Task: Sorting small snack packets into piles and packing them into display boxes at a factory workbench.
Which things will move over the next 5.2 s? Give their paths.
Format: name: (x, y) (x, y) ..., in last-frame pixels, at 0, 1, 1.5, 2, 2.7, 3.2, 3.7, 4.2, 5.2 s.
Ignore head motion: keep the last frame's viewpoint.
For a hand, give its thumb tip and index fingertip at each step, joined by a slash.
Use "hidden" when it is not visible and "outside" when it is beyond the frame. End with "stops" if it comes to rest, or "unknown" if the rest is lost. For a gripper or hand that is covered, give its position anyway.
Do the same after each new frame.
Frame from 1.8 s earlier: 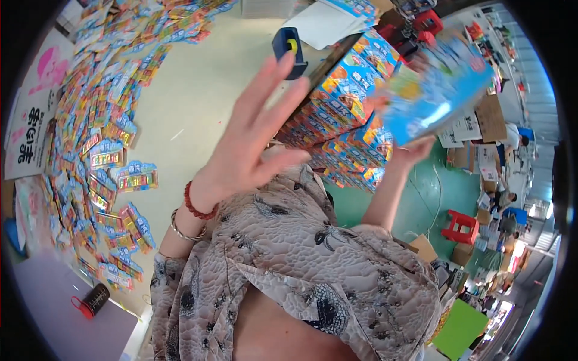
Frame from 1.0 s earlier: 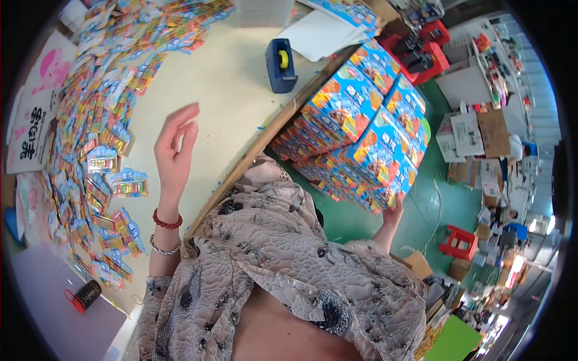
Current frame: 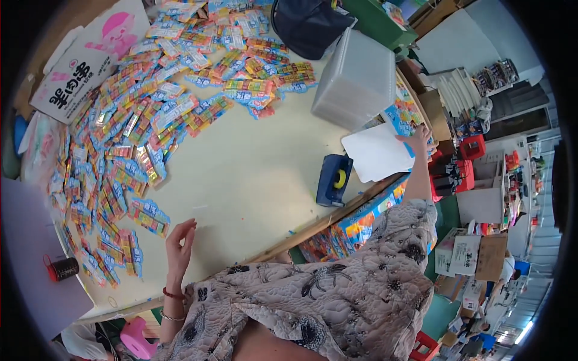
blue display box with white interior: (406, 113) (187, 251) (193, 229) (209, 219) (194, 191) (190, 190) (201, 181) (199, 190) (191, 193)
clear plastic tray: (366, 72) (366, 72) (366, 72) (366, 72) (366, 72) (366, 67) (363, 70) (367, 71) (181, 181)
left hand: (193, 230)/(195, 220) (268, 194)/(248, 156) (191, 218)/(197, 215) (182, 243)/(181, 230) (214, 218)/(218, 183) (213, 222)/(217, 186) (222, 220)/(226, 184) (219, 222)/(222, 186) (128, 181)/(162, 163)
right hand: (397, 139)/(422, 125) (314, 192)/(317, 193) (214, 205)/(218, 186) (262, 153)/(260, 143) (354, 88)/(357, 83) (373, 84)/(374, 84) (380, 82)/(382, 84) (383, 61)/(385, 60) (199, 143)/(193, 139)

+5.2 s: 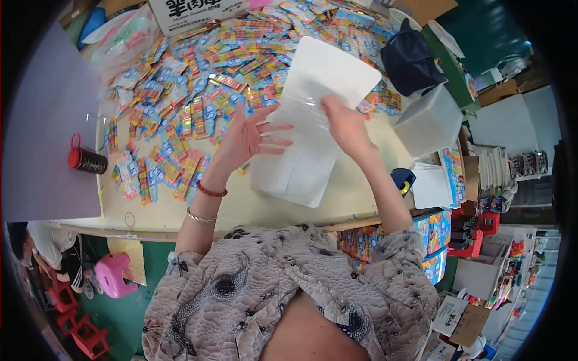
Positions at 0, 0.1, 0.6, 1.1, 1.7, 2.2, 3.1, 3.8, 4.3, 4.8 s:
blue display box with white interior: (303, 144) (299, 147) (314, 149) (326, 153) (327, 151) (330, 144) (355, 140) stops
clear plastic tray: (303, 131) (296, 144) (308, 159) (320, 162) (317, 167) (326, 159) (347, 150) stops
left hand: (254, 105)/(283, 110) (262, 135)/(272, 123) (273, 183)/(268, 147) (278, 183)/(281, 145) (278, 183)/(277, 143) (293, 179)/(291, 141) (229, 70)/(217, 57) (235, 80)/(231, 67) (230, 134)/(220, 112) (232, 108)/(212, 90)
right hand: (332, 110)/(329, 105) (315, 114)/(310, 109) (325, 139)/(324, 132) (311, 157)/(306, 135) (324, 141)/(333, 127) (319, 177)/(312, 153) (272, 56)/(283, 46) (264, 71)/(281, 60) (255, 120)/(259, 97) (248, 119)/(261, 90)

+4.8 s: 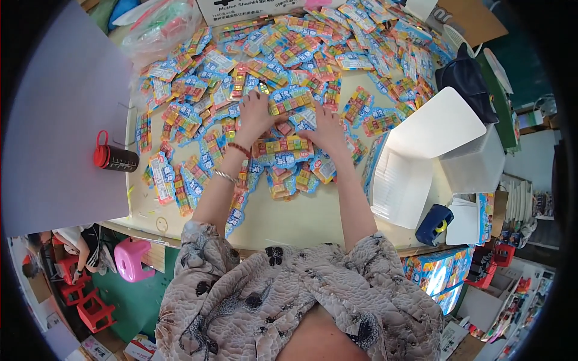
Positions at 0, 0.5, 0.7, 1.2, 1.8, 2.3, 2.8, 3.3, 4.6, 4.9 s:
bunch of colorful snack packets: (291, 99) (253, 119) (262, 156) (272, 185) (280, 213) (276, 219) (276, 219) (274, 217) (260, 207) (266, 217)
left hand: (285, 118)/(263, 94) (254, 143)/(236, 129) (258, 174)/(246, 164) (240, 186)/(263, 187) (268, 226)/(261, 211) (262, 231)/(259, 215) (261, 227)/(260, 213) (259, 225)/(259, 211) (250, 219)/(240, 204) (256, 231)/(240, 212)
right hand: (302, 133)/(317, 103) (322, 119)/(337, 102) (321, 121)/(328, 109) (282, 210)/(273, 201) (287, 169)/(291, 131) (300, 155)/(284, 137) (324, 164)/(298, 147) (301, 125)/(300, 119) (237, 185)/(240, 158) (267, 198)/(264, 181)

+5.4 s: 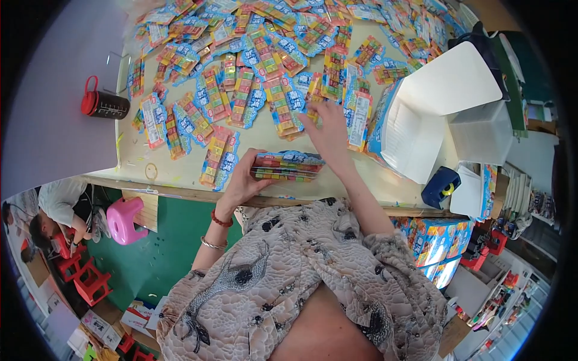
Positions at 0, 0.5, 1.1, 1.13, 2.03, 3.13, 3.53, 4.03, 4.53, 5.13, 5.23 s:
left hand: (278, 182)/(269, 151) (270, 180)/(262, 148) (270, 175)/(270, 148) (270, 175)/(270, 148) (272, 179)/(244, 138) (278, 186)/(264, 153) (277, 186)/(263, 153) (277, 186)/(263, 152) (279, 185)/(269, 154) (288, 188)/(265, 138) (287, 189)/(261, 135)
right hand: (296, 119)/(306, 109) (293, 129)/(311, 107) (301, 131)/(311, 109) (300, 130)/(308, 109) (297, 141)/(294, 131) (346, 132)/(365, 110) (372, 113)/(384, 96) (386, 119)/(380, 107) (373, 99)/(354, 84) (321, 152)/(314, 141) (309, 158)/(302, 148)

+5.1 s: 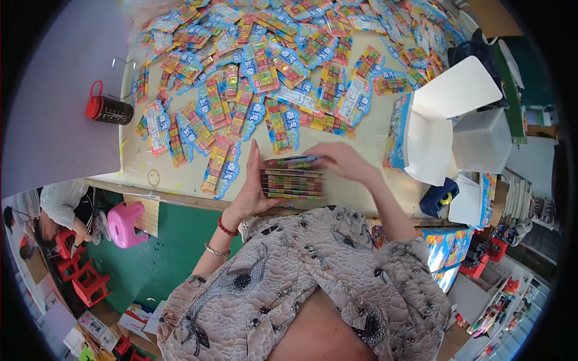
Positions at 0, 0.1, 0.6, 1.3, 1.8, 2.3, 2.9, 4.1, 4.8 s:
bunch of colorful snack packets: (292, 180) (291, 182) (295, 184) (297, 184) (294, 185) (295, 180) (295, 177) (309, 180) (314, 179)
left hand: (287, 198)/(264, 150) (286, 199)/(260, 147) (285, 202)/(282, 164) (285, 201)/(283, 164) (288, 198)/(282, 162) (286, 197)/(283, 160) (286, 197)/(281, 159) (294, 203)/(281, 141) (303, 203)/(281, 143)
right hand: (319, 164)/(312, 153) (307, 170)/(300, 159) (253, 79)/(280, 54) (250, 122)/(261, 91) (240, 164)/(214, 155) (254, 129)/(276, 99) (252, 122)/(254, 91) (338, 158)/(330, 155) (364, 182)/(349, 149)

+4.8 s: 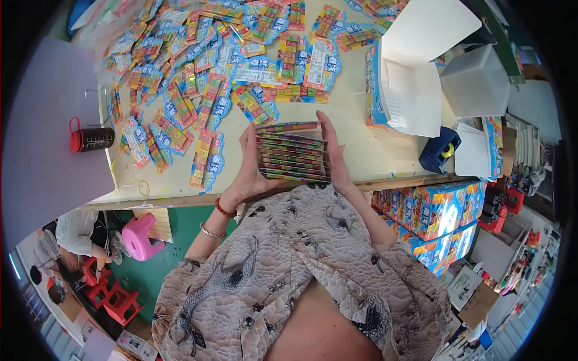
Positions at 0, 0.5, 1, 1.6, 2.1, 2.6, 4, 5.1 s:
left hand: (288, 180)/(248, 124) (287, 176)/(248, 122) (289, 182)/(246, 127) (287, 181)/(256, 128) (288, 183)/(249, 127) (288, 181)/(249, 126) (286, 182)/(269, 142) (286, 181)/(270, 143)
right hand: (343, 147)/(324, 114) (340, 141)/(319, 116) (334, 147)/(323, 117) (328, 134)/(320, 120) (325, 133)/(316, 121) (325, 146)/(318, 119) (329, 167)/(326, 136) (325, 160)/(326, 136)

